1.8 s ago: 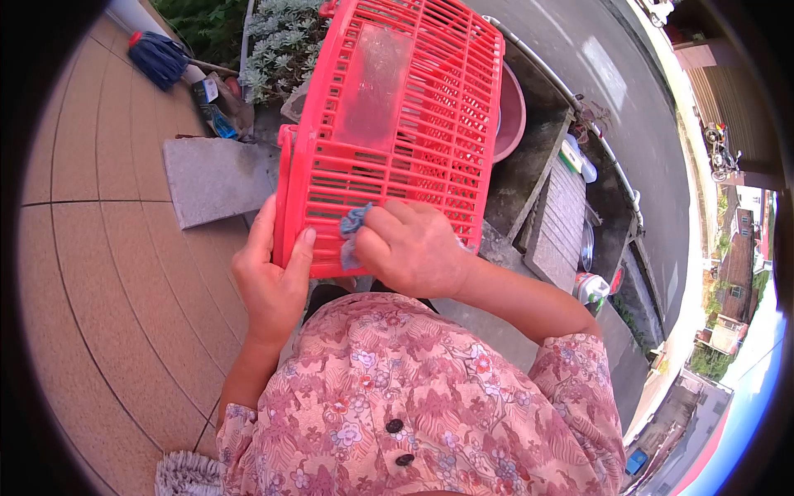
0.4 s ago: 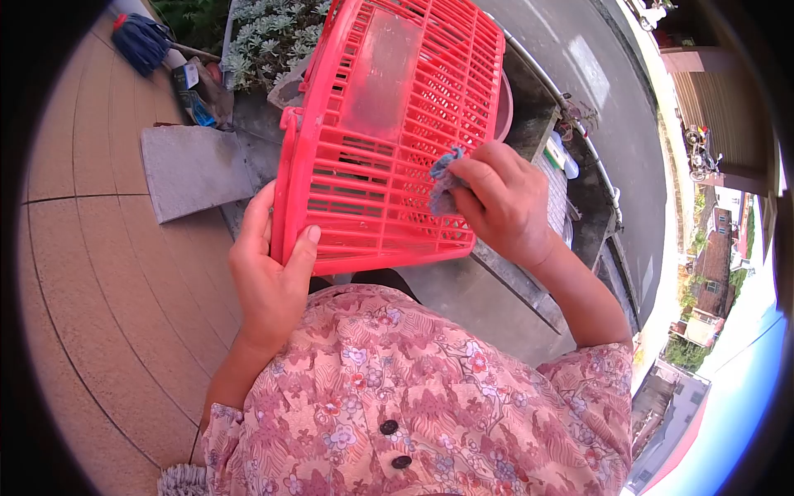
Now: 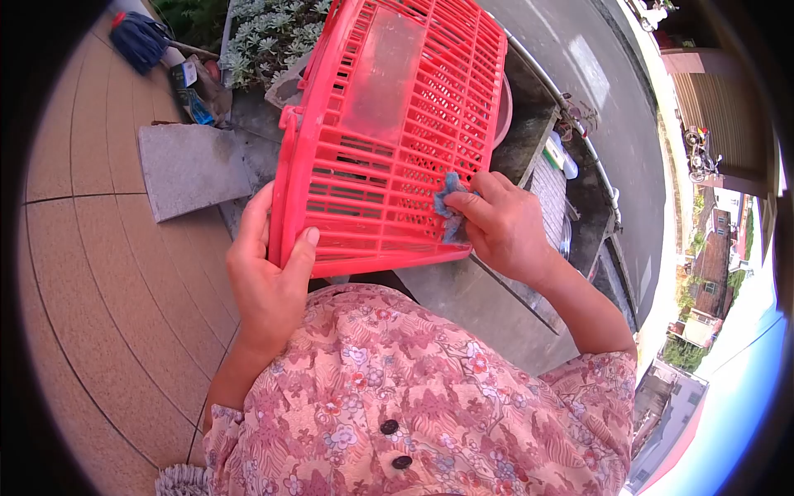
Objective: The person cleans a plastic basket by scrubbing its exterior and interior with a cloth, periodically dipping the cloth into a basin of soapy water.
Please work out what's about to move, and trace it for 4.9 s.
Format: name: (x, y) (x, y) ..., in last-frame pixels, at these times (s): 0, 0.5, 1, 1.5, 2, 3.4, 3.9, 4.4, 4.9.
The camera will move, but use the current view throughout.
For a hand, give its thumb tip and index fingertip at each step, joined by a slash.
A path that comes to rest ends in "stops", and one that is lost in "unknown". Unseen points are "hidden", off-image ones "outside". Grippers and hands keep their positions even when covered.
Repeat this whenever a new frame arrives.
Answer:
red plastic basket: (390, 134) (389, 138) (392, 133) (388, 135) (406, 115) (353, 102) (337, 94) (344, 85) (340, 87)
blue-gray cloth: (450, 206) (474, 215) (413, 212) (433, 218) (429, 200) (491, 38) (437, 157) (440, 84) (398, 102)
left hand: (309, 231)/(285, 182) (305, 228)/(282, 179) (303, 227)/(278, 178) (306, 225)/(278, 176) (293, 226)/(272, 180) outside/(271, 17) outside/(270, 3) outside outside
right hand: (473, 219)/(454, 196) (488, 222)/(475, 204) (431, 221)/(416, 200) (440, 231)/(438, 213) (438, 209)/(448, 202) (524, 14)/(508, 17) (447, 135)/(448, 132) (458, 72)/(454, 78) (414, 91)/(402, 96)

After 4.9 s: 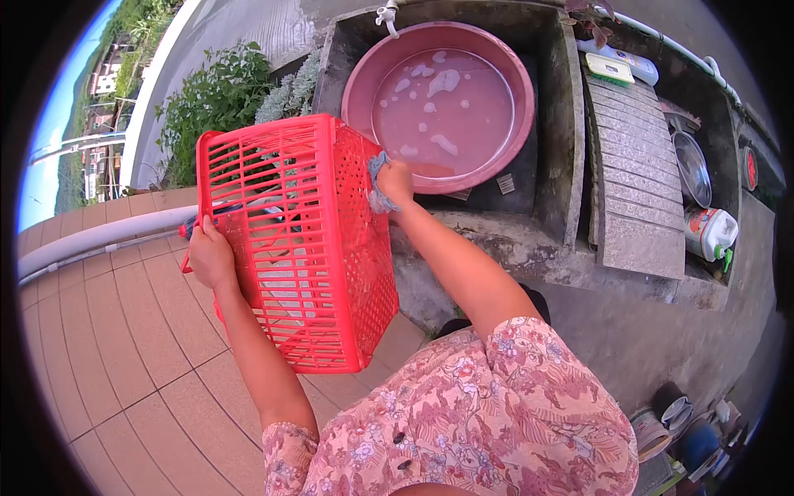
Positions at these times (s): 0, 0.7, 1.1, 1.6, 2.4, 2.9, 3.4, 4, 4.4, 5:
red plastic basket: (300, 242) (295, 247) (293, 250) (289, 251) (284, 253) (283, 250) (284, 251) (283, 252) (290, 248) (202, 266)
blue-gray cloth: (378, 181) (398, 264) (401, 295) (395, 301) (381, 323) (381, 314) (381, 312) (379, 317) (357, 329) (301, 336)
left hand: (205, 217)/(207, 233) (203, 222)/(207, 234) (202, 220)/(207, 232) (203, 219)/(209, 231) (203, 219)/(211, 230) (203, 218)/(211, 228) (203, 217)/(210, 228) (204, 217)/(211, 227) (195, 225)/(200, 232) (152, 302)/(159, 287)
right hand: (380, 163)/(381, 169) (374, 244)/(369, 253) (372, 272)/(372, 286) (367, 277)/(363, 286) (349, 296)/(355, 295) (351, 286)/(358, 284) (350, 286)/(359, 284) (346, 291)/(355, 290) (326, 304)/(336, 301) (276, 333)/(278, 304)

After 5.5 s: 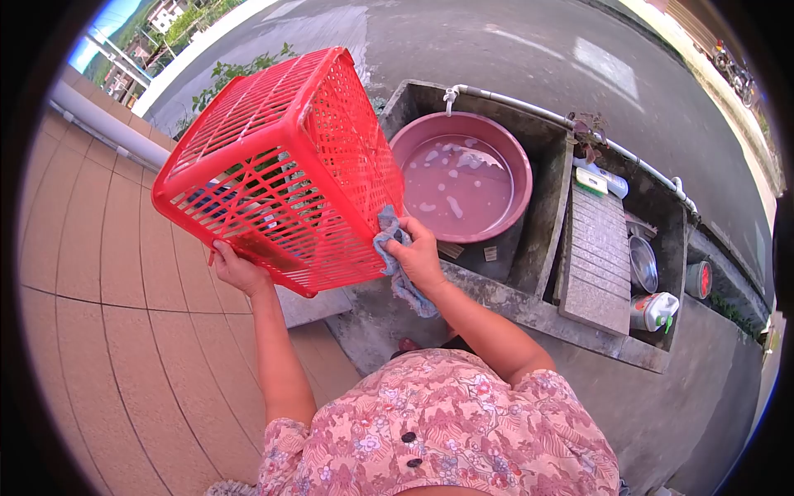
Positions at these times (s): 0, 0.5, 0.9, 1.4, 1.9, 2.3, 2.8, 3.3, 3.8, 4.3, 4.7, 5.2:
red plastic basket: (283, 176) (313, 179) (344, 180) (335, 182) (329, 190) (317, 195) (306, 195) (295, 201) (286, 203) (284, 215) stops
blue-gray cloth: (397, 257) (429, 260) (474, 260) (457, 248) (433, 141) (353, 193) (346, 126) (317, 228) (234, 241) (325, 90) (302, 110) (310, 105)
left hand: (214, 242)/(221, 230) (274, 276)/(272, 260) (302, 290)/(300, 282) (207, 195)/(203, 179) (250, 174)/(250, 168) (246, 174)/(242, 172) (237, 188)/(240, 172) (234, 194)/(235, 173) (221, 185)/(237, 181) (223, 199)/(233, 185) stops
right hand: (383, 242)/(387, 231) (421, 231)/(418, 216) (449, 185)/(447, 179) (435, 208)/(435, 202) (429, 84)/(429, 79) (377, 213)/(380, 201) (356, 120)/(365, 114) (323, 215)/(331, 203) (248, 248)/(250, 234) (323, 85)/(336, 78) (300, 100)/(300, 91) (312, 106)/(317, 99)

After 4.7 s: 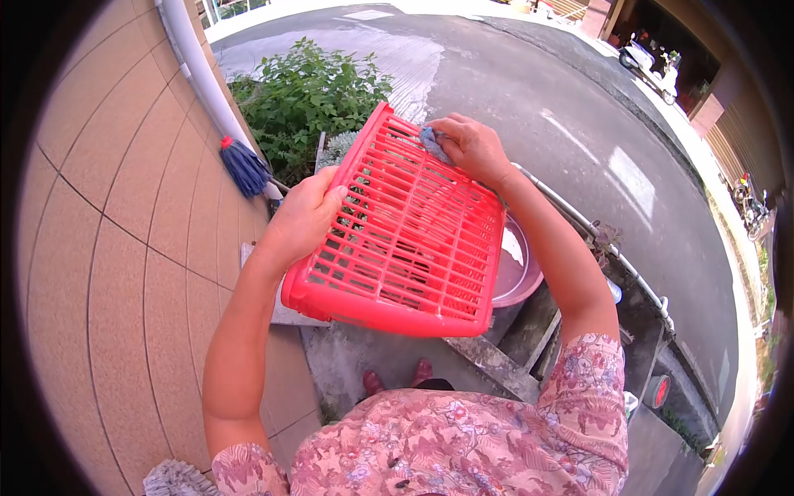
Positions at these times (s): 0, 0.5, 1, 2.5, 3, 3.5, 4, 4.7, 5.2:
blue-gray cloth: (434, 144) (438, 142) (456, 145) (406, 147) (322, 231) (383, 149) (330, 222) (391, 125) (308, 280)
left hand: (345, 189)/(355, 178) (344, 186)/(353, 176) (343, 189)/(353, 179) (349, 181)/(355, 173) (331, 169)/(356, 179) (328, 183)/(348, 181) (329, 176)/(354, 179) (345, 188)/(363, 175) (339, 170)/(362, 171)
right hand: (439, 135)/(439, 126) (442, 145)/(445, 139) (452, 137)/(453, 134) (396, 125)/(399, 124) (351, 273)/(320, 257) (387, 140)/(380, 131) (360, 238)/(327, 223) (393, 115)/(391, 116) (338, 323)/(323, 304)

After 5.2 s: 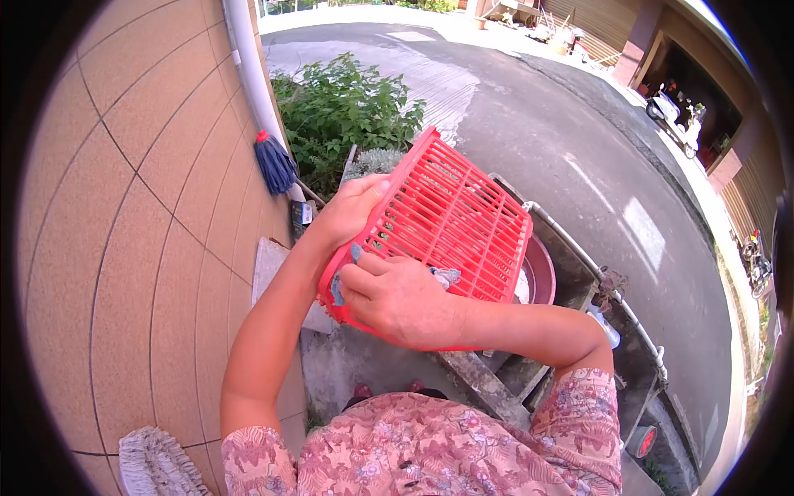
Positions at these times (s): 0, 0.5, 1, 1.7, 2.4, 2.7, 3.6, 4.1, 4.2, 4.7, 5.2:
red plastic basket: (431, 242) (426, 253) (426, 257) (424, 257) (423, 257) (424, 251) (417, 256) (426, 257) (431, 252) (455, 246) (461, 249)
blue-gray cloth: (347, 273) (348, 248) (359, 225) (325, 263) (354, 220) (445, 235) (385, 208) (373, 269) (385, 300) (420, 297) (533, 290)
left hand: (387, 181)/(406, 186) (380, 182)/(395, 184) (391, 186)/(410, 185) (393, 185)/(411, 181) (351, 181)/(396, 191) (364, 261)/(389, 195) (365, 204)/(389, 191) (404, 205)/(421, 189) (414, 208)/(431, 191) (415, 218)/(433, 196) (414, 220)/(432, 191)
right hand: (367, 316)/(358, 296) (368, 260)/(361, 256) (380, 245)/(368, 235) (349, 281)/(336, 278) (365, 234)/(364, 226) (397, 170)/(403, 168) (393, 228)/(395, 219) (371, 303)/(358, 286) (380, 322)/(369, 306) (400, 321)/(409, 300) (539, 290)/(543, 291)

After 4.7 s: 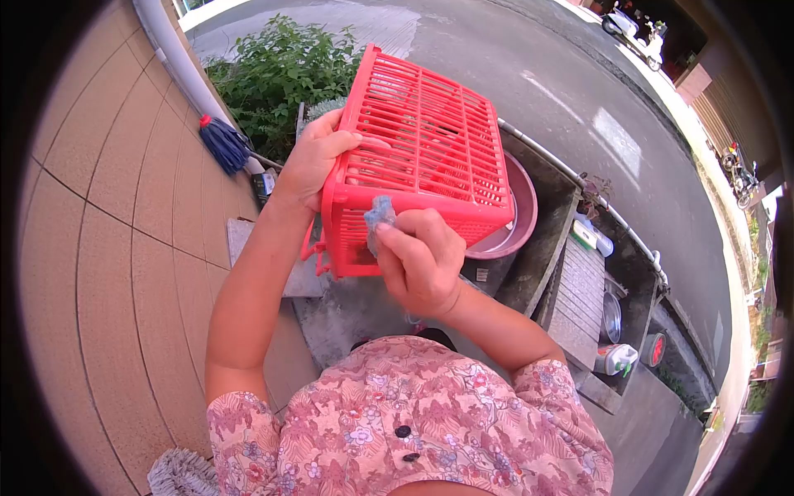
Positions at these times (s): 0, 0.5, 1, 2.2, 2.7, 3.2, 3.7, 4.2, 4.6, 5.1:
red plastic basket: (412, 159) (421, 163) (424, 158) (416, 152) (411, 163) (459, 165) (432, 195) (422, 181) (398, 179) (399, 180)
blue-gray cloth: (381, 221) (513, 195) (506, 188) (500, 103) (470, 88) (571, 117) (466, 202) (387, 226) (419, 242) (387, 246)
left hand: (359, 137)/(375, 112) (360, 142)/(374, 108) (352, 148)/(362, 114) (336, 188)/(334, 137) (329, 199)/(326, 145) (375, 127)/(378, 121) (355, 264)/(351, 262) (326, 217)/(339, 239) (304, 228)/(314, 252) (316, 236)/(315, 252)
right hand: (365, 254)/(369, 226) (519, 194)/(524, 194) (512, 190)/(519, 193) (499, 63)/(500, 68) (465, 59)/(476, 62) (534, 64)/(520, 76) (455, 174)/(458, 173) (385, 218)/(396, 216) (424, 239)/(432, 236) (394, 258)/(397, 250)

